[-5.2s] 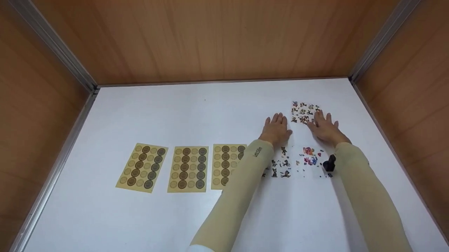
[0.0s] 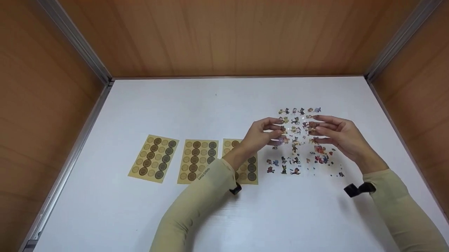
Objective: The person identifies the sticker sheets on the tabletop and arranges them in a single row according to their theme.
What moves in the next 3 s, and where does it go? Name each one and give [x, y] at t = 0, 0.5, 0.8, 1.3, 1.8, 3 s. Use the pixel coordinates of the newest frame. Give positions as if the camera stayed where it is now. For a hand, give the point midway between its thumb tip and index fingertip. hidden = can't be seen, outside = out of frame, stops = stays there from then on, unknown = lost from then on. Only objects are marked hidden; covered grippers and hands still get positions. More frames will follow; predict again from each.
clear cartoon sticker sheet: hidden [306, 136] [311, 138] [336, 142] [359, 149] [363, 157]

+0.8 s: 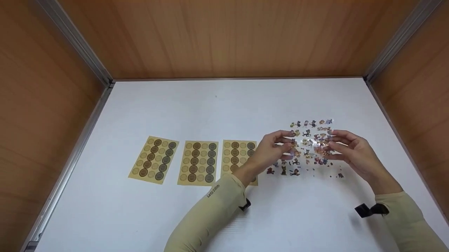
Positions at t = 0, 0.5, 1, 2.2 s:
clear cartoon sticker sheet: [311, 139] [336, 143] [358, 150] [363, 158]
left hand: [291, 141] [318, 146] [336, 152] [351, 160]
right hand: [326, 140] [354, 142] [375, 150] [377, 158]

